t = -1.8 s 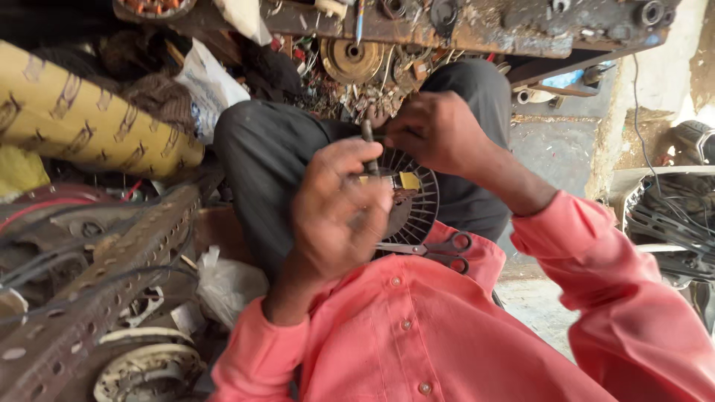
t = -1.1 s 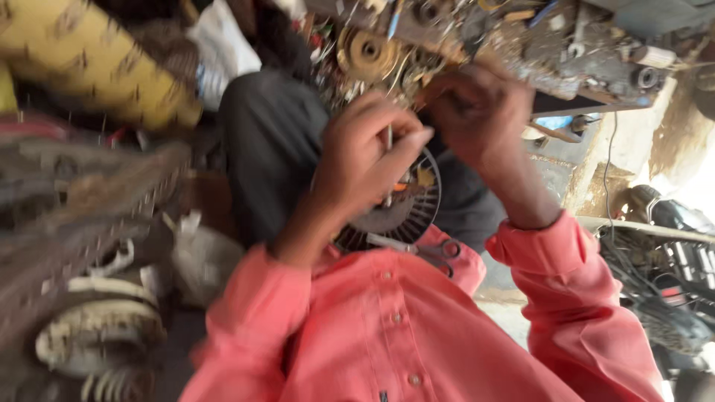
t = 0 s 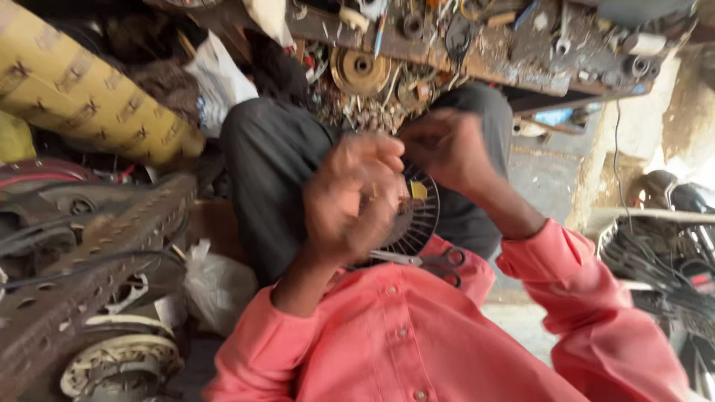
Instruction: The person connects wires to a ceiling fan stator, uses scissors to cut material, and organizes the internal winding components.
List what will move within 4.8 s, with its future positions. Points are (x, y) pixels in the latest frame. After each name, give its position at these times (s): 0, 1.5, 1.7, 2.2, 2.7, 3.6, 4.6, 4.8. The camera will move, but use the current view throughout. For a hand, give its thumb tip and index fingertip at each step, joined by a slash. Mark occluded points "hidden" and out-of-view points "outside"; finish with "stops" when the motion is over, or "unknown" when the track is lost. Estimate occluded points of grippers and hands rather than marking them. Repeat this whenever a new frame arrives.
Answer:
left hand: (406, 184)/(400, 172) (388, 176)/(389, 172) (396, 204)/(397, 197) (405, 217)/(394, 209) (386, 176)/(384, 171) (394, 172)/(390, 169) (390, 152)/(383, 143) (382, 172)/(383, 163)
right hand: (413, 159)/(413, 153) (416, 219)/(419, 215) (417, 168)/(419, 162) (429, 197)/(427, 190) (412, 231)/(414, 226) (408, 151)/(409, 148) (406, 134)/(408, 130) (405, 222)/(406, 218)

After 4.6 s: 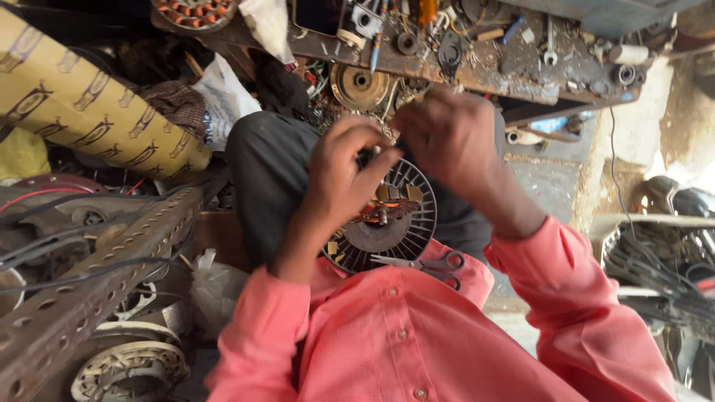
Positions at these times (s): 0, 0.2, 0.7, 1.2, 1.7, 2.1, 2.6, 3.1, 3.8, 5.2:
left hand: (388, 163)/(382, 155) (381, 182)/(382, 173) (397, 167)/(385, 161) (394, 162)/(384, 161) (390, 199)/(390, 190) (386, 190)/(386, 178) (388, 171)/(383, 166) (400, 161)/(387, 160) (389, 175)/(386, 170) (392, 211)/(391, 203)
right hand: (404, 146)/(406, 142) (404, 230)/(406, 226) (408, 168)/(414, 163) (409, 151)/(412, 149) (411, 171)/(412, 165) (422, 239)/(414, 235) (406, 200)/(410, 196) (409, 166)/(417, 162) (409, 218)/(400, 204) (419, 206)/(418, 198)

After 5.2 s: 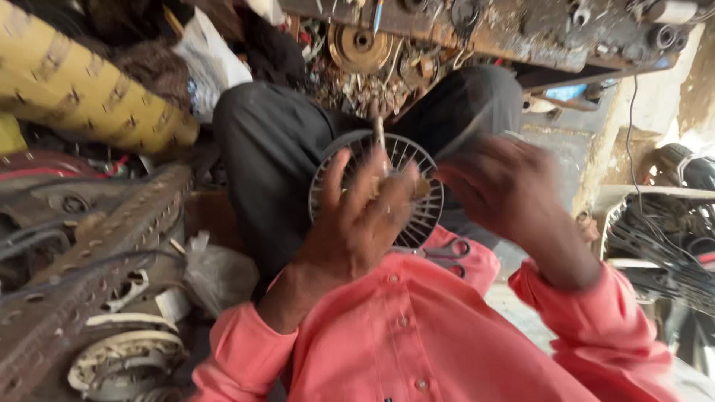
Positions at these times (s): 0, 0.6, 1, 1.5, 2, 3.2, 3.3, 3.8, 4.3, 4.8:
ceiling fan stator with steel shaft: (385, 190) (385, 189) (387, 193) (379, 191) (392, 191) (392, 190) (374, 191) (392, 188) (398, 195) (364, 196)
thin copper winding wire: hidden hidden hidden hidden hidden (401, 127) (400, 125) (397, 118) (395, 112) (400, 116)
left hand: (397, 203)/(396, 194) (397, 206)/(401, 192) (386, 166)/(385, 161) (397, 151)/(387, 149) (396, 154)/(381, 151) (414, 158)/(400, 153) (398, 162)/(391, 156) (399, 212)/(397, 188) (418, 211)/(418, 200) (383, 125)/(365, 137)
right hand: (426, 192)/(425, 183) (438, 170)/(438, 170) (405, 229)/(408, 223) (417, 157)/(419, 154) (414, 139)/(415, 133) (415, 153)/(415, 152) (415, 186)/(418, 189) (396, 158)/(399, 151) (374, 158)/(381, 153) (374, 156)/(380, 148)

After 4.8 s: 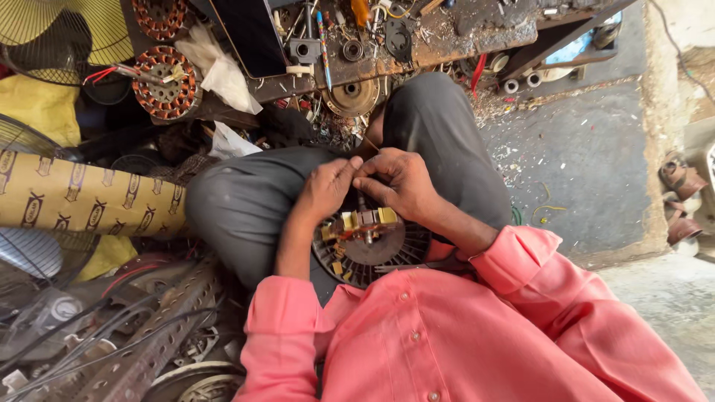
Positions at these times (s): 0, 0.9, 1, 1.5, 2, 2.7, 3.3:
left hand: (356, 158)/(350, 172) (381, 235)/(375, 224) (382, 233)/(376, 227) (360, 244)/(345, 232) (363, 240)/(360, 229) (366, 198)/(361, 193) (365, 194)/(353, 192)
right hand: (359, 186)/(362, 177) (394, 238)/(393, 225) (392, 237)/(391, 225) (386, 246)/(386, 233) (389, 235)/(362, 211) (378, 193)/(381, 188) (380, 180)/(387, 179)

